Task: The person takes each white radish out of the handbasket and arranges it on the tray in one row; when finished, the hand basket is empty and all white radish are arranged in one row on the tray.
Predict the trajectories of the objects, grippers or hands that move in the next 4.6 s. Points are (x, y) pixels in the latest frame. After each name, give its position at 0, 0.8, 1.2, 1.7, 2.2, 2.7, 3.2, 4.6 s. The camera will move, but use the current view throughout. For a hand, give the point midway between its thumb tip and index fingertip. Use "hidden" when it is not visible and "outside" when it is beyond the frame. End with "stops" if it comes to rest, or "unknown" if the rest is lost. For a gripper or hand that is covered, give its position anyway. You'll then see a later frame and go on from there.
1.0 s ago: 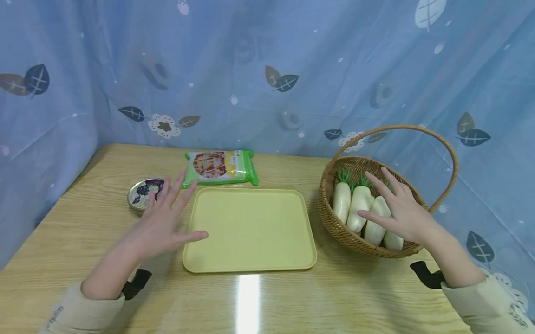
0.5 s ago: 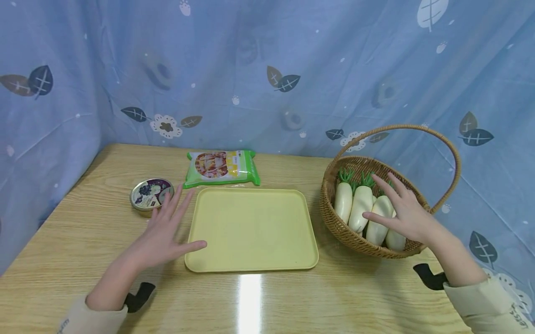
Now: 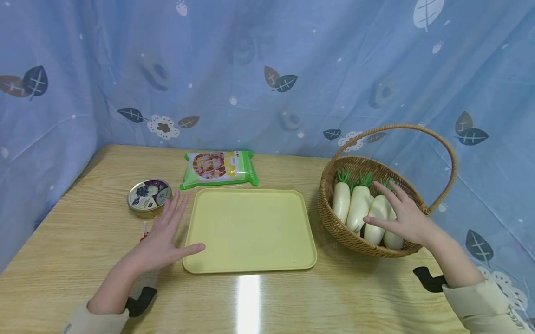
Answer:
right hand: (376, 199) (378, 203) (376, 205) (374, 212) (375, 212) (376, 209) (376, 207) (378, 195)

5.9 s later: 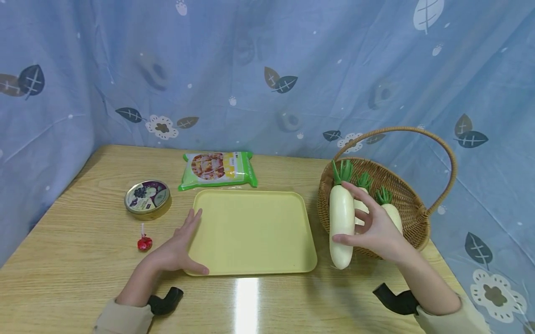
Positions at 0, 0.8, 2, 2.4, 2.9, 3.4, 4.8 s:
white radish with green leaves: (342, 223) (320, 227) (282, 230) (272, 229) (257, 231) (245, 233) (213, 237)
right hand: (340, 210) (318, 214) (277, 218) (267, 217) (252, 220) (239, 223) (205, 228)

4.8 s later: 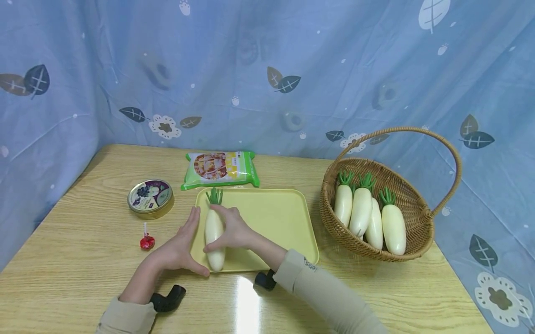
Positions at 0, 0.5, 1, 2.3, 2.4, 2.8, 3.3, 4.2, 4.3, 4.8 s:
right hand: (207, 228) (200, 228) (200, 223) (200, 223) (202, 220) (211, 216) (232, 210) (280, 204) (287, 202) (321, 197)

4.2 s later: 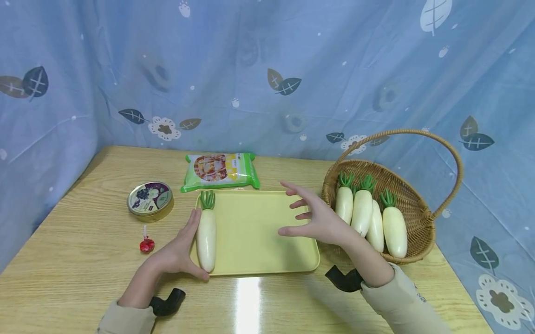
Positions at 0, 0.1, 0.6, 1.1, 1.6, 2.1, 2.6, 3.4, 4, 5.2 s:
right hand: (282, 206) (288, 205) (322, 200) (342, 200) (356, 202) (364, 201) (366, 201) (364, 202) (360, 204) (371, 203)

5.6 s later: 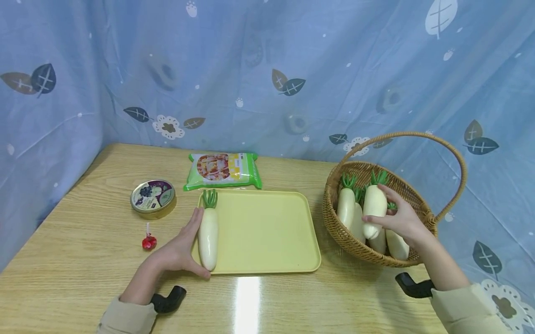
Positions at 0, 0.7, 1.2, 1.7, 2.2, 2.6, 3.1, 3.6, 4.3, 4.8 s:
white radish with green leaves: (374, 210) (368, 211) (362, 217) (354, 224) (340, 231) (326, 233) (305, 235) (287, 234) (270, 234) (259, 235)
right hand: (376, 200) (371, 200) (363, 207) (354, 214) (339, 220) (323, 224) (301, 228) (283, 227) (265, 228) (254, 229)

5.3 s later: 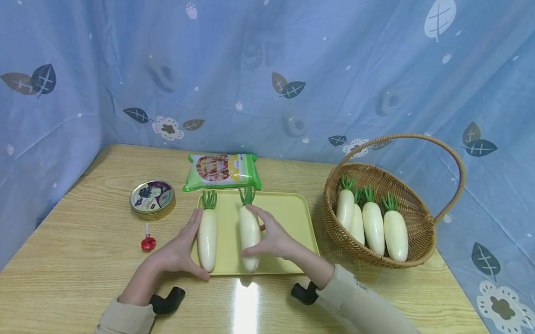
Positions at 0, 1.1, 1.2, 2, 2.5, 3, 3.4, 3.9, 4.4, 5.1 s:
white radish with green leaves: (249, 236) (231, 240) stops
right hand: (244, 230) (224, 235) (223, 235) (219, 233) (218, 234) (217, 233) (222, 232) (229, 230) (252, 224) (290, 215)

